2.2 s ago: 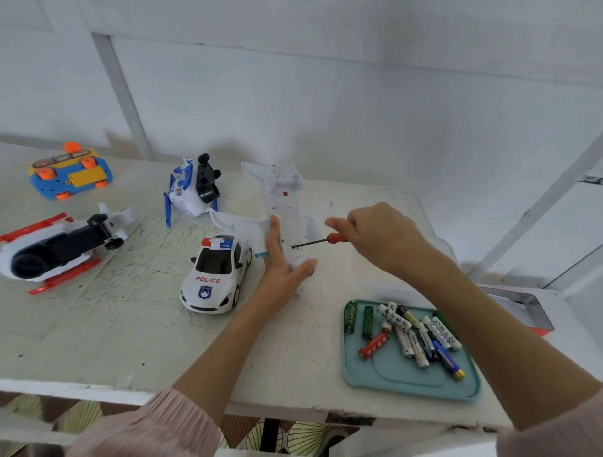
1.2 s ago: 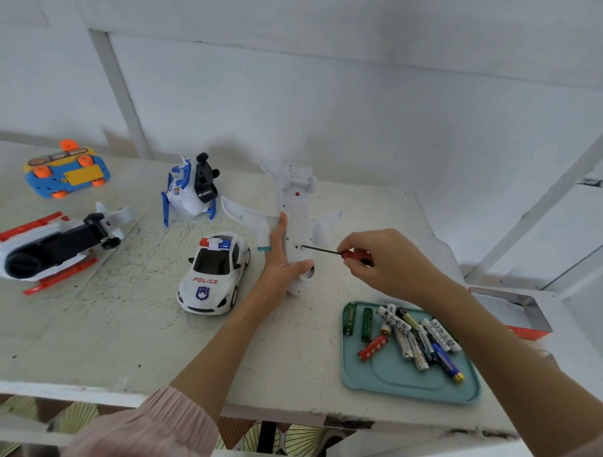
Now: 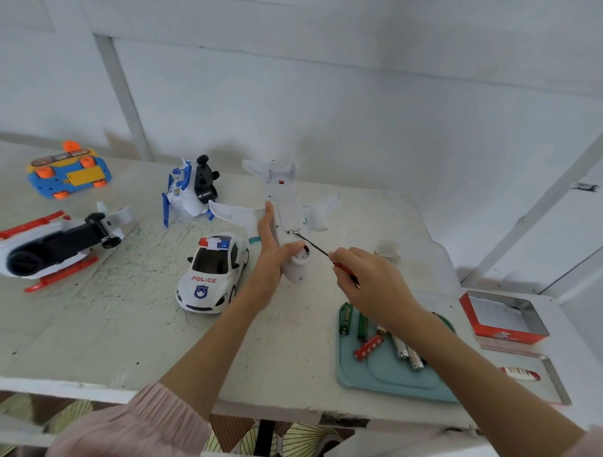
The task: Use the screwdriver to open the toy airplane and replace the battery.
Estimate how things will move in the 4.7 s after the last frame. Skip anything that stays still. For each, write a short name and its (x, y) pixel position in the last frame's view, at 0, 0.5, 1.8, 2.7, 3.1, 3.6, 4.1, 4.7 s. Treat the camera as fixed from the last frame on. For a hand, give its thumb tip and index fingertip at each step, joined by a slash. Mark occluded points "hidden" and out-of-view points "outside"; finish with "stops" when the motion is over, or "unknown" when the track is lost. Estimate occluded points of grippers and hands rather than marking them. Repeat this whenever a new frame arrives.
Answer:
white toy airplane: (285, 212) (287, 203) (294, 212) (304, 218) (307, 219) (308, 221) stops
red-handled screwdriver: (334, 259) (332, 254) (341, 252) (338, 255) (342, 254) (340, 256) (340, 257) (355, 252)
white battery cover: (288, 214) (288, 202) (295, 210) (307, 220) (309, 219) (311, 222) (311, 226) (333, 246)
left hand: (306, 246)/(277, 199) (296, 233)/(277, 192) (300, 241)/(285, 195) (310, 251)/(298, 198) (317, 251)/(303, 197) (311, 256)/(305, 204) stops
right hand: (339, 263)/(333, 263) (335, 260)/(327, 254) (327, 252)/(310, 211) (328, 256)/(304, 222) (332, 253)/(307, 222) (326, 257)/(308, 220) (328, 257)/(307, 223) (343, 250)/(322, 222)

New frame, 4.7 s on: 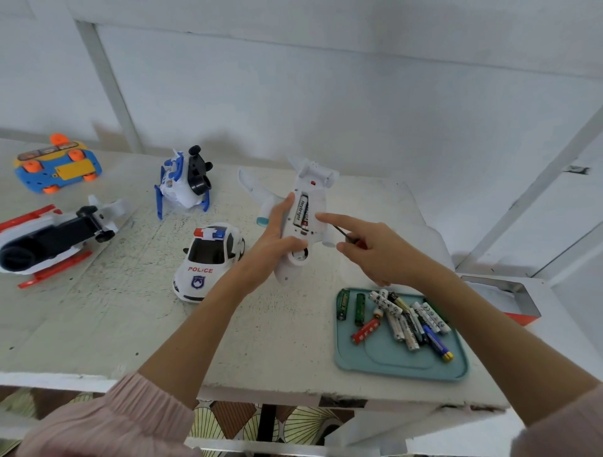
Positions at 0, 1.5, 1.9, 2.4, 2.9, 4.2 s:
white toy airplane: (302, 212) (276, 188) (320, 187) (350, 184) (365, 187) (391, 179)
red-handled screwdriver: (351, 238) (358, 272) (374, 207) (394, 220) (402, 227) (442, 186)
white battery cover: (329, 233) (283, 279) stops
black and red battery: hidden (281, 188) (325, 188) (355, 185) (372, 188) (396, 183)
white battery: (300, 210) (273, 186) (317, 185) (347, 183) (364, 185) (389, 180)
left hand: (308, 243)/(298, 194) (286, 224)/(266, 175) (334, 232)/(311, 167) (358, 231)/(342, 163) (378, 233)/(362, 165) (381, 219)/(396, 157)
right hand: (338, 237)/(317, 209) (357, 289)/(348, 281) (371, 207)/(363, 204) (390, 217)/(380, 212) (402, 221)/(390, 217) (438, 185)/(446, 181)

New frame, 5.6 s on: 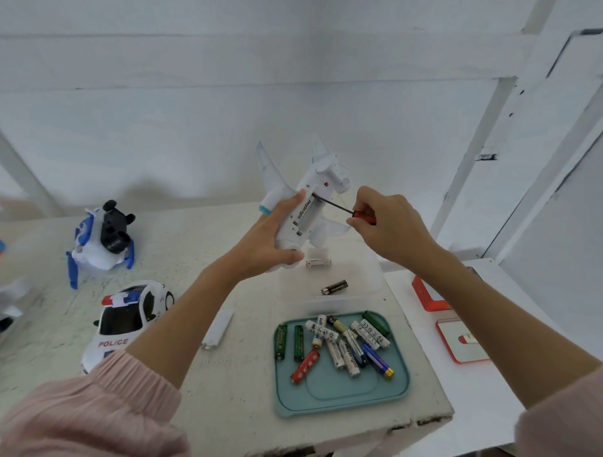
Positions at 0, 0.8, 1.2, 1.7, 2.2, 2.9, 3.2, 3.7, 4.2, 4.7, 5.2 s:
white toy airplane: (305, 210) (305, 201) (303, 201) (299, 193) (301, 203) (311, 210) (313, 210) (317, 212) (316, 212) (315, 214) (299, 206)
red-handled screwdriver: (353, 213) (343, 231) (335, 236) (333, 239) (345, 216) (355, 213) (360, 229) (368, 221) (373, 222) (372, 224) (368, 239)
white battery: (303, 210) (302, 199) (302, 198) (298, 190) (300, 201) (309, 212) (314, 212) (319, 215) (317, 214) (317, 218) (335, 280)
left hand: (304, 253)/(305, 190) (308, 243)/(304, 180) (308, 244)/(300, 180) (310, 235)/(292, 172) (300, 245)/(302, 181) (304, 250)/(313, 192) (304, 247)/(318, 189) (307, 248)/(325, 193) (303, 246)/(323, 191) (302, 248)/(321, 194) (298, 243)/(296, 184)
right hand: (349, 216)/(358, 213) (336, 232)/(347, 232) (329, 235)/(338, 234) (328, 238)/(338, 241) (343, 212)/(351, 210) (350, 214)/(361, 214) (354, 230)/(361, 228) (364, 218)/(371, 217) (368, 221)/(376, 219) (368, 225)/(377, 222) (362, 245)/(371, 240)

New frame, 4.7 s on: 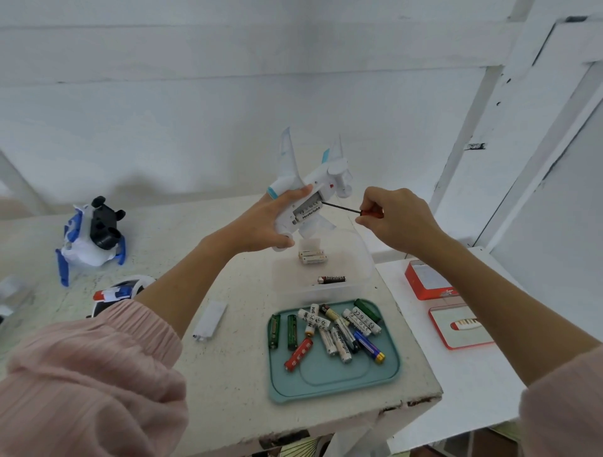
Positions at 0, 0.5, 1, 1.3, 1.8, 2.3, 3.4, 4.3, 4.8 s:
white toy airplane: (305, 204) (289, 197) (211, 218) (167, 237) (177, 240) (221, 234) (217, 243) (223, 237) (229, 236)
red-handled screwdriver: (361, 212) (357, 227) (249, 315) (209, 358) (202, 367) stops
white battery: (308, 209) (327, 270) (327, 270) (327, 270) (327, 270) (327, 270) hidden hidden hidden
red battery: (299, 353) (299, 353) (299, 353) (299, 353) (299, 353) (299, 354) (225, 239) (232, 233) (238, 233)
left hand: (293, 239)/(311, 184) (289, 234)/(286, 175) (228, 260)/(203, 201) (185, 277)/(156, 218) (197, 275)/(165, 220) (235, 273)/(210, 216) (236, 284)/(202, 222) (243, 279)/(207, 216) (248, 282)/(217, 216)
right hand: (358, 214)/(367, 211) (352, 234)/(361, 229) (264, 316)/(252, 307) (227, 349)/(215, 348) (239, 336)/(224, 334) (293, 371)/(282, 358) (227, 233)/(233, 229) (233, 241)/(230, 238) (242, 237)/(245, 245)

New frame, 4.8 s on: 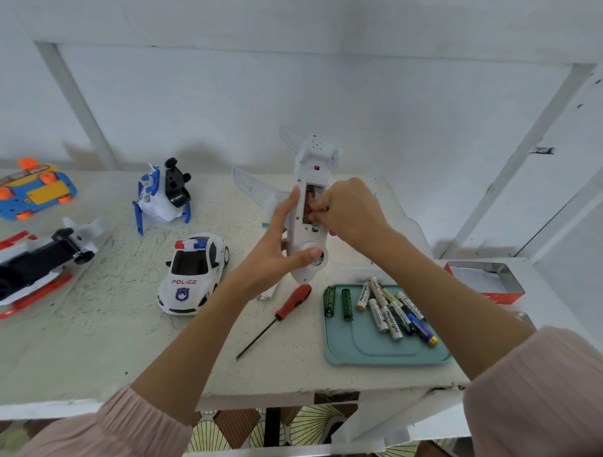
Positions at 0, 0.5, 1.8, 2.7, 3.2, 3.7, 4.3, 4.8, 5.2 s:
white toy airplane: (312, 204) (311, 203) (303, 216) (315, 216) (315, 212) (320, 211) (307, 213) (297, 221) (294, 219)
red battery: (309, 204) (308, 204) (301, 217) (312, 216) (312, 212) (317, 211) (303, 213) (293, 220) (289, 219)
green battery: (347, 304) (347, 304) (360, 243) (329, 227) (321, 216) (325, 210) (311, 215) (301, 222) (298, 221)
green battery: (329, 302) (329, 302) (329, 302) (329, 302) (329, 302) (329, 302) (329, 302) (329, 302) (329, 278)
left hand: (325, 248)/(302, 184) (323, 247)/(297, 184) (317, 259)/(289, 197) (329, 259)/(305, 197) (332, 257)/(308, 192) (333, 256)/(310, 193) (326, 254)/(296, 191) (317, 260)/(291, 197) (315, 257)/(285, 197)
right hand: (314, 208)/(314, 216) (325, 207)/(318, 195) (347, 274)/(370, 232) (326, 229)/(317, 221) (321, 231)/(312, 216) (327, 225)/(322, 217) (343, 246)/(337, 244) (327, 312)/(320, 279) (330, 289)/(323, 270)

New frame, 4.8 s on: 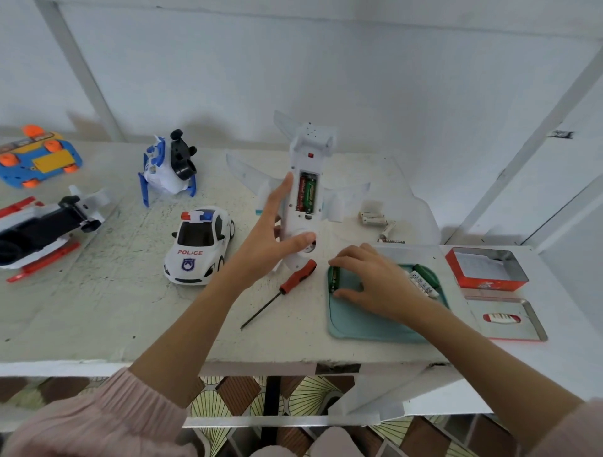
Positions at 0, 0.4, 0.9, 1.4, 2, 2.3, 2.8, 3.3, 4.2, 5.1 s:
white toy airplane: (305, 193) (302, 192) (309, 190) (312, 193) (319, 193) (302, 158) (214, 147) (193, 153) (279, 191) (278, 202)
white battery cover: hidden hidden hidden hidden hidden (272, 260) (272, 260) (263, 258) (311, 199) (282, 202)
green battery: (310, 194) (306, 193) (313, 200) (312, 187) (310, 169) (309, 159) (220, 148) (200, 153) (284, 191) hidden
green battery: (334, 278) (336, 252) (325, 188) (310, 193) (317, 193) (299, 155) (203, 145) (181, 152) (274, 189) (272, 206)
left hand: (325, 234)/(300, 169) (323, 231)/(294, 169) (327, 232)/(300, 170) (332, 234)/(303, 172) (336, 241)/(311, 172) (325, 212)/(288, 134) (240, 195)/(190, 127) (223, 200)/(168, 132) (298, 229)/(268, 179) (291, 236)/(266, 188)
right hand: (331, 288)/(325, 255) (336, 263)/(329, 244) (325, 190)/(316, 180) (306, 187)/(318, 179) (316, 188)/(323, 192) (327, 164)/(334, 169) (258, 247)/(275, 233) (252, 261)/(260, 247) (318, 212)/(310, 190) (292, 213)/(287, 197)

